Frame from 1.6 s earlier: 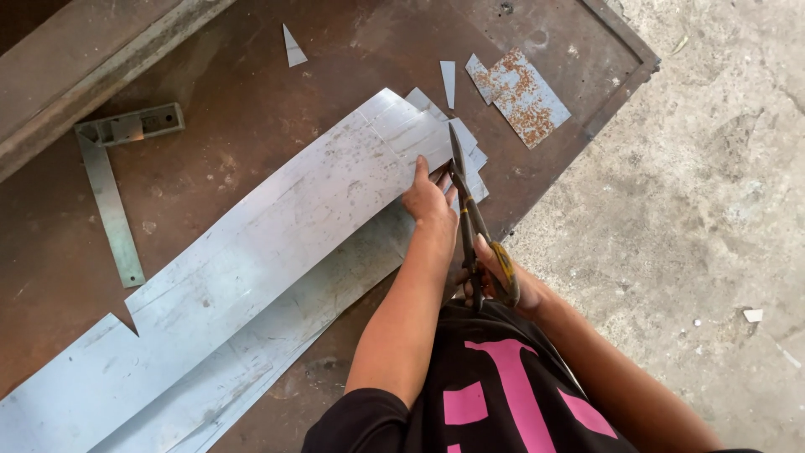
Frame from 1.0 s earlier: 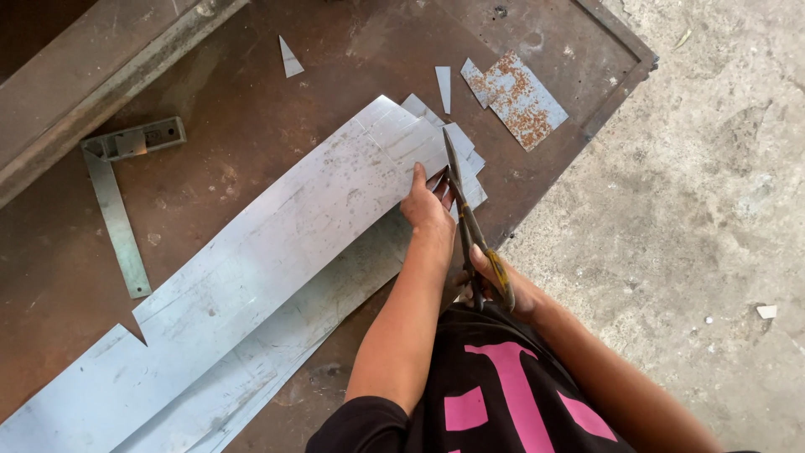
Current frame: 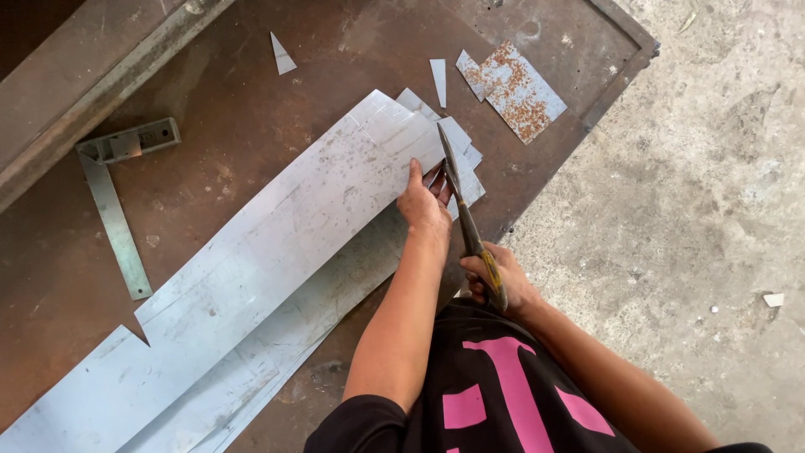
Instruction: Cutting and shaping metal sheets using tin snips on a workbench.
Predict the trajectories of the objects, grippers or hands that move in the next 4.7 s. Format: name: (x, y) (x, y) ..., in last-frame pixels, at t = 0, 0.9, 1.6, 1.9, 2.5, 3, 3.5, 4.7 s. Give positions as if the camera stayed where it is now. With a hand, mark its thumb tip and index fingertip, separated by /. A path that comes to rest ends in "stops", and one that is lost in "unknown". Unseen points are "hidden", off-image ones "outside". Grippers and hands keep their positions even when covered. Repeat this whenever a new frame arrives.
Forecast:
tin snips with yellow-black handles: (467, 220) (493, 235) (423, 287) (402, 308) (312, 352) (297, 352) (299, 348) (306, 362)
long notched metal strip: (211, 293) (194, 308) (194, 308) (192, 314) (238, 259) (238, 260) (226, 270) (217, 274)
left hand: (412, 157)/(420, 171) (367, 221)/(378, 218) (166, 420)/(182, 397) (163, 377)/(173, 372) (224, 327)/(241, 324) (232, 322)/(246, 321) (229, 324)/(242, 328) (233, 318)/(246, 327)
right hand: (463, 259)/(473, 267) (522, 281)/(509, 274) (452, 307)/(461, 301) (420, 335)/(441, 329) (330, 377)/(356, 380) (311, 379)/(340, 379) (320, 378)/(331, 372) (322, 393)/(336, 399)

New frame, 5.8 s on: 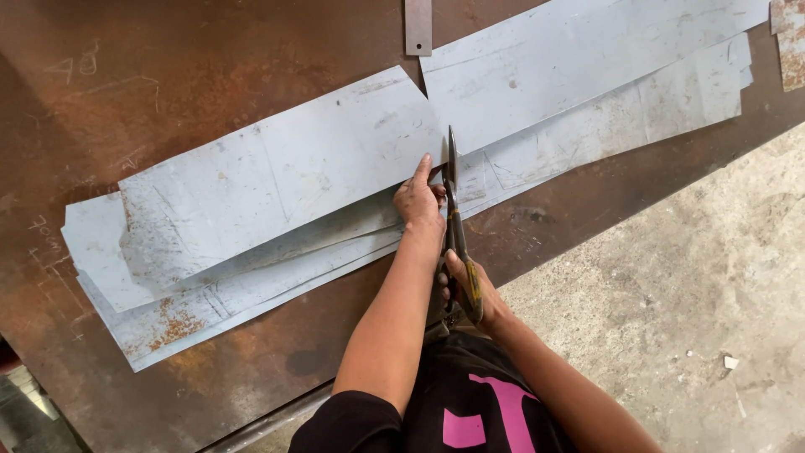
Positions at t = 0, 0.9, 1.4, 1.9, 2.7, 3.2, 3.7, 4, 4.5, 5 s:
tin snips with yellow-black handles: (457, 229) (450, 234) (506, 246) (496, 211) (522, 240) (539, 217) (539, 195) stops
long notched metal strip: (472, 98) (477, 104) (479, 103) (450, 100) (517, 103) (517, 103) (516, 105) (516, 67) outside outside
left hand: (426, 156)/(428, 176) (428, 159)/(428, 178) (418, 161)/(431, 174) (414, 166)/(408, 177) (701, 57)/(657, 51) (324, 205)/(330, 216) (346, 172)/(352, 189) (340, 156)/(342, 160) outside outside
right hand: (452, 252)/(444, 270) (440, 259)/(443, 272) (520, 283)/(505, 301) (530, 240)/(526, 245) (555, 246)/(546, 249) (579, 250)/(569, 231) (643, 106)/(614, 130) (679, 40)/(668, 44) outside outside

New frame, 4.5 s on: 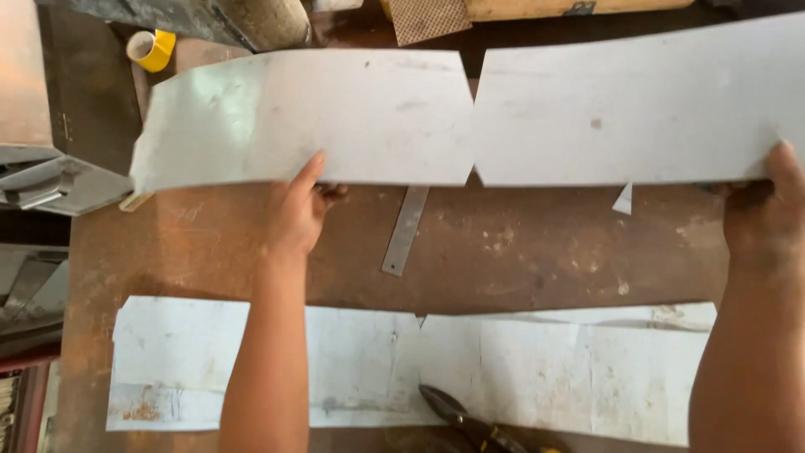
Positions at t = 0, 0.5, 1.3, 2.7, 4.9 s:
tin snips with yellow-black handles: (475, 428) (475, 428) (505, 425) (628, 368) (628, 368)
long notched metal strip: (509, 116) (516, 93) stops
long notched metal strip with stains: (434, 365) (434, 365) (434, 322) (537, 344) hidden
left hand: (316, 164)/(332, 183) (336, 193)/(338, 202) (302, 350)/(311, 356) (326, 388)/(331, 389) unknown
right hand: (782, 154)/(764, 140) (678, 174)/(666, 185) (486, 403)/(500, 390) (640, 419)/(629, 410) outside

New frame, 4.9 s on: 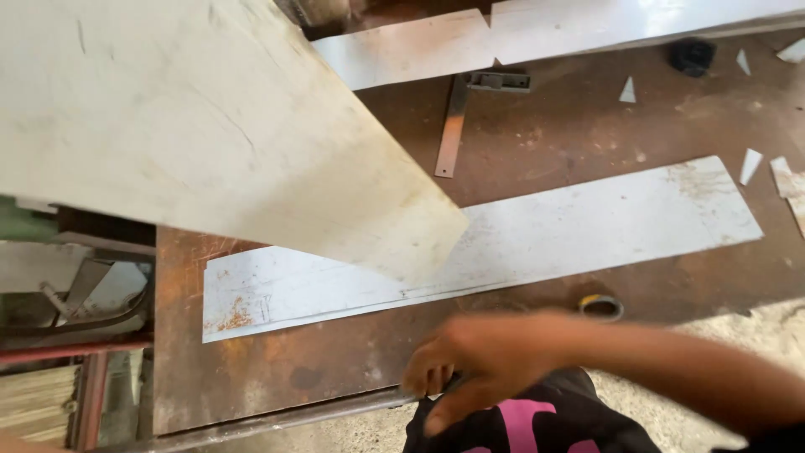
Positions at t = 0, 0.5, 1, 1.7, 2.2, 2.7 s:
long notched metal strip with stains: hidden (244, 148) (401, 138) (497, 76) (493, 43) (493, 43)
right hand: (437, 422)/(410, 379) (494, 162)/(482, 160) (636, 121)/(644, 132) (717, 45)/(712, 40) (630, 290)/(633, 283) (677, 315)/(665, 283)

